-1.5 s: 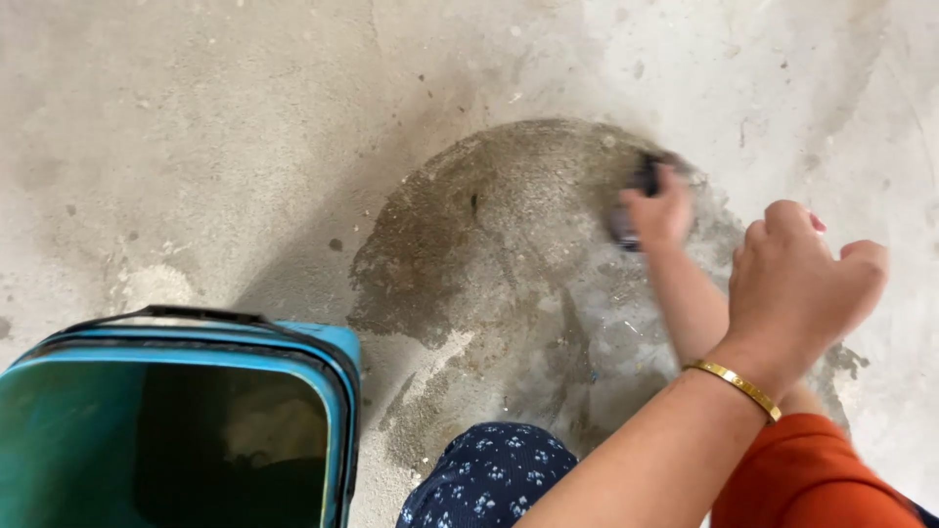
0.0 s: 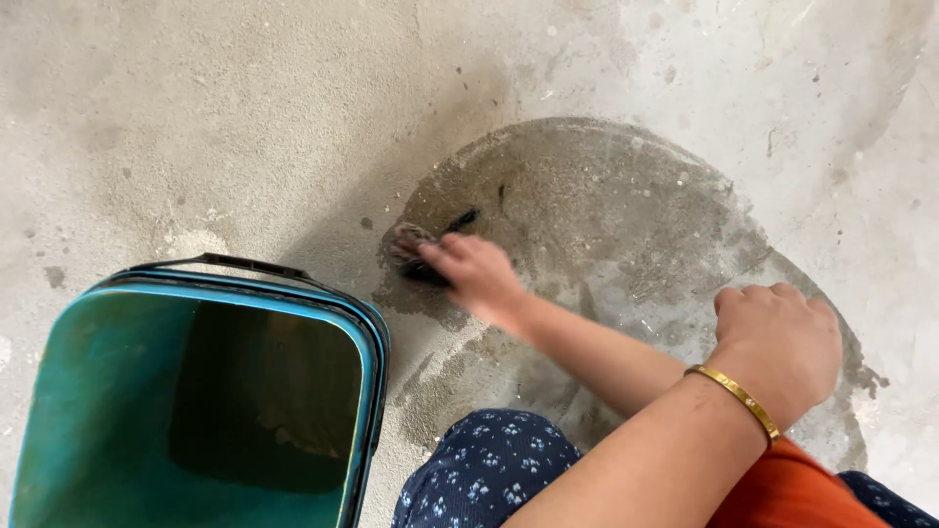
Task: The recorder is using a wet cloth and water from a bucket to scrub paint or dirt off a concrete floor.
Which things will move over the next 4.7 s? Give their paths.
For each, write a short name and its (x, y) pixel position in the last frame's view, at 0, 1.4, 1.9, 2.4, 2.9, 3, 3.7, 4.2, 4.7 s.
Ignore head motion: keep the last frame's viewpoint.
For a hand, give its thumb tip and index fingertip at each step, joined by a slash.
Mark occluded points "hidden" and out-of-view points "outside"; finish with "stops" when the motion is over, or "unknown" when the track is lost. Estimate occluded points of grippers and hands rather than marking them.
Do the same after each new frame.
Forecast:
dark grey and black cloth: (425, 252) (666, 256) (664, 209) (849, 371) (703, 144) (638, 139) (880, 368) (645, 119) (826, 206)
left hand: (809, 348)/(799, 320) (807, 360)/(796, 340) (861, 342)/(858, 320) (767, 341)/(759, 318) (761, 317)/(753, 290) (762, 313)/(754, 287) (704, 337)/(690, 303) (704, 329)/(690, 291) (700, 348)/(683, 322)
right hand: (452, 289)/(425, 244) (642, 273)/(666, 264) (674, 235)/(695, 194) (818, 364)/(890, 394) (667, 179)/(695, 146) (628, 181)/(643, 145) (845, 358)/(888, 370) (616, 162)/(633, 129) (798, 242)/(841, 211)

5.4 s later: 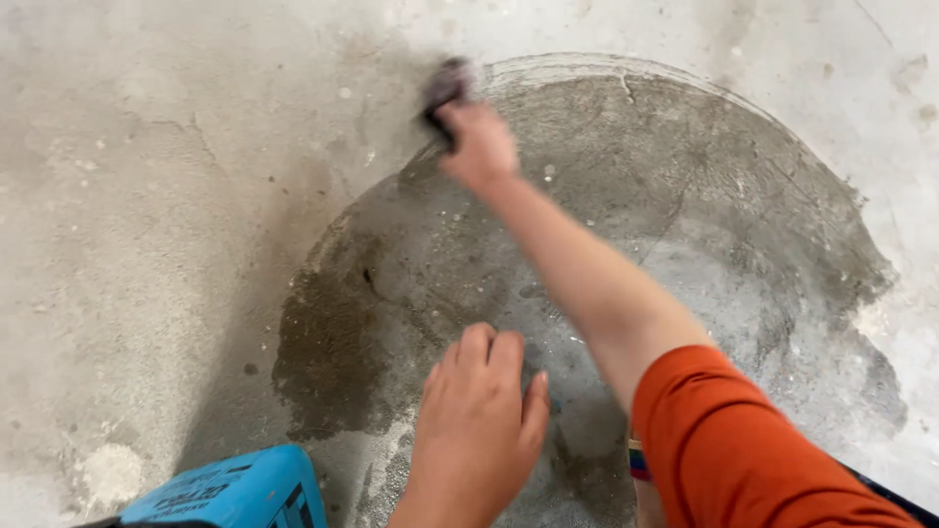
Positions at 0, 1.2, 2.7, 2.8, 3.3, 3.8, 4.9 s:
dark grey and black cloth: (448, 100) (460, 138) (208, 302) (252, 229) (411, 176) (449, 245) hidden
left hand: (543, 386)/(517, 358) (588, 379)/(547, 342) (443, 348)/(422, 308) (437, 340)/(412, 293) (478, 351)/(454, 301) (686, 303)/(659, 269) (840, 367)/(806, 344)
right hand: (451, 157)/(442, 115) (457, 186)/(453, 147) (242, 302)/(216, 301) (287, 235)/(265, 216) (410, 218)/(407, 181) (477, 282)/(463, 243) (693, 375)/(706, 333)

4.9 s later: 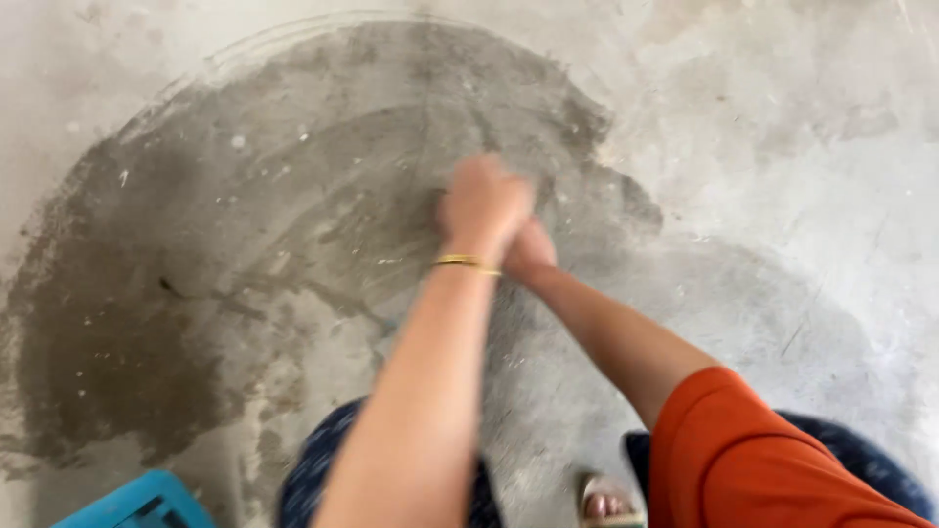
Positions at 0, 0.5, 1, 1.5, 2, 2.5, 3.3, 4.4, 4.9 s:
dark grey and black cloth: hidden (795, 279) (589, 329) (857, 370) (675, 345) (887, 418) (901, 469) (904, 330) (922, 381)
left hand: (514, 184)/(502, 182) (462, 270)/(449, 264) (582, 301)/(577, 282) (608, 340)/(601, 329) (639, 340)/(635, 331) (627, 344)/(623, 334) (640, 328)/(637, 317) (566, 157)/(572, 143) (776, 234)/(772, 221)
right hand: (494, 261)/(484, 221) (776, 299)/(799, 276) (607, 369)/(589, 336) (828, 382)/(857, 371) (681, 384)/(683, 353) (864, 424)/(894, 429) (883, 479)/(910, 474) (848, 341)/(881, 333) (895, 406)/(924, 398)

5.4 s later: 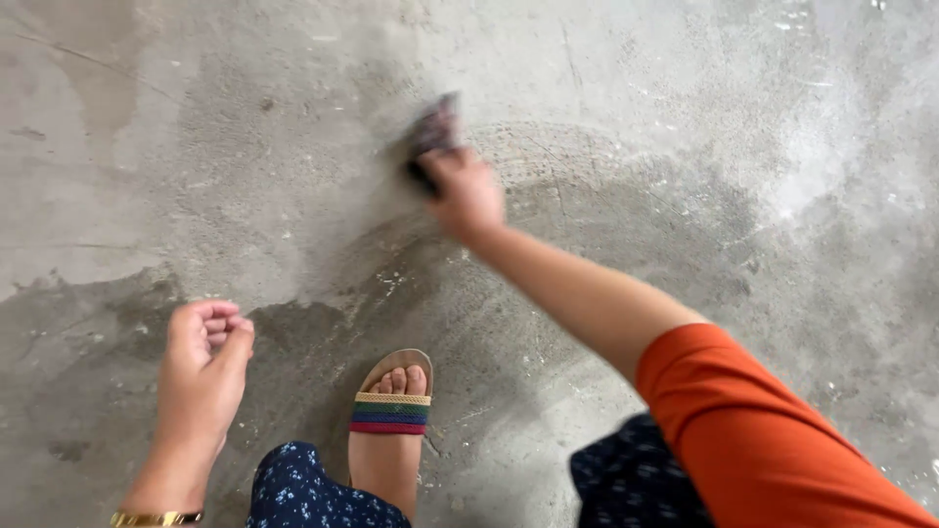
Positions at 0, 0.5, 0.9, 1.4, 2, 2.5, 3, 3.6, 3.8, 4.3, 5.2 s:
dark grey and black cloth: (433, 144) (526, 142) (606, 160) (404, 157) (623, 85) (313, 206) (375, 172) (367, 139) (366, 124) (276, 224) (186, 272)
left hand: (249, 324)/(233, 308) (305, 214)/(295, 202) (301, 93)/(290, 75) outside (97, 71)/(84, 37) (286, 152)/(308, 117) (378, 157)/(363, 158) (312, 191)/(308, 190) (296, 151)/(293, 149) (237, 73)/(234, 74) (200, 82)/(203, 73)
right hand: (436, 198)/(430, 165) (535, 194)/(544, 158) (582, 203)/(600, 165) (446, 159)/(455, 131) (606, 113)/(607, 79) (337, 257)/(337, 191) (435, 171)/(422, 145) (344, 182)/(385, 108) (347, 170)/(353, 113) (329, 240)/(283, 231) (239, 298)/(202, 296)

